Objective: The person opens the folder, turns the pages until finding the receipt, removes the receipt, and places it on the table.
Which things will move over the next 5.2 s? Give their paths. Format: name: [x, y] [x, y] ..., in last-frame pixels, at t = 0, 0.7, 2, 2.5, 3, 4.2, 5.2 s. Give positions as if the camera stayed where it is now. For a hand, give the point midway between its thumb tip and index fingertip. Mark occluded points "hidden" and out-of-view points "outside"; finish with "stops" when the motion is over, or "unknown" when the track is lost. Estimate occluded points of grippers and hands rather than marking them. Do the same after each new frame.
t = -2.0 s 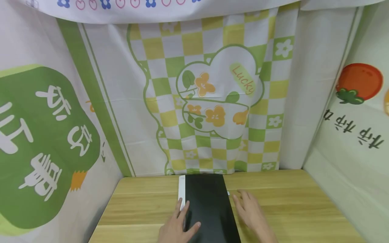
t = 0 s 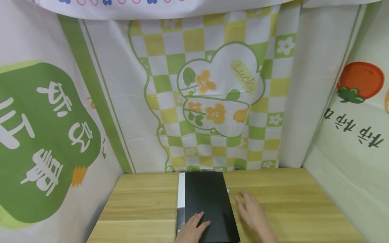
black folder: [206, 207] [207, 204] [205, 202] [200, 201] [191, 201] [171, 202] [172, 203]
left hand: [214, 232] [213, 232] [200, 230] [192, 227] [181, 223] [152, 228] [146, 235]

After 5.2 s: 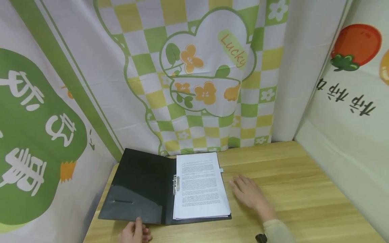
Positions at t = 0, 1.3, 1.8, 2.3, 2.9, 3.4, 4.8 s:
left hand: [145, 221] [147, 227] [145, 220] [166, 198] [221, 204] [232, 212] [221, 202]

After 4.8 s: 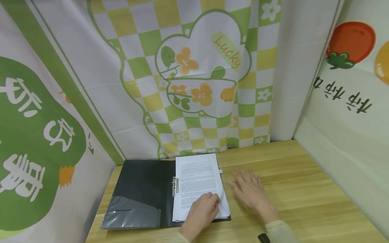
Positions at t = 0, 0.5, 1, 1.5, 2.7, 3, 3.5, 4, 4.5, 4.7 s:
white printed page: [199, 186] [199, 185] [197, 185] [188, 184] [165, 186] [162, 188] [160, 190] [160, 191] [162, 190] [165, 188]
left hand: [220, 203] [206, 198] [193, 196] [180, 195] [143, 209] [140, 214] [140, 219] [139, 221] [142, 215] [144, 212]

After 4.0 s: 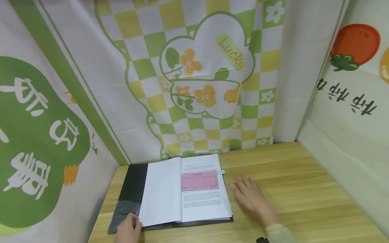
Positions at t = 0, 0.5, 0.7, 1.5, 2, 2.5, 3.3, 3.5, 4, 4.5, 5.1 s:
white printed page: [163, 191] [164, 190] [167, 188] [170, 184] [165, 186] [162, 189] stops
left hand: [142, 221] [145, 215] [147, 211] [181, 184] [187, 190] [175, 194] [171, 196] stops
right hand: [235, 180] [237, 180] [238, 180] [240, 180] [238, 180] [238, 180] [221, 177] [220, 177] [218, 177] [216, 173] [216, 172]

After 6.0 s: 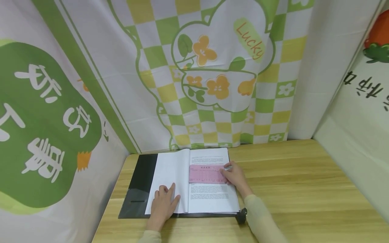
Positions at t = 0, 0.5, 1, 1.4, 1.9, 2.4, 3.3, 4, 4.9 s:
pink receipt: [207, 174] [205, 175] [205, 175] [204, 176] [206, 175] [208, 175] [210, 176] [218, 178] [229, 180]
right hand: [225, 168] [224, 169] [223, 170] [223, 171] [224, 171] [226, 168] [228, 167] [234, 166] [245, 168]

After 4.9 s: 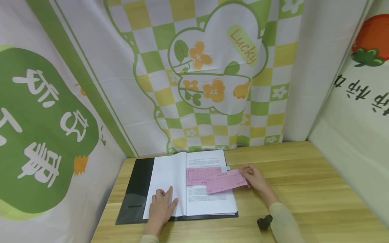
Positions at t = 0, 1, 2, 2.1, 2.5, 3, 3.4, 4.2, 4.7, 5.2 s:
pink receipt: [226, 182] [240, 179] [253, 179] [254, 179] [254, 181] [255, 182] [255, 183] [254, 183] stops
right hand: [242, 169] [256, 169] [270, 170] [270, 170] [269, 171] [269, 172] [269, 172] [270, 173] [259, 169] [244, 171]

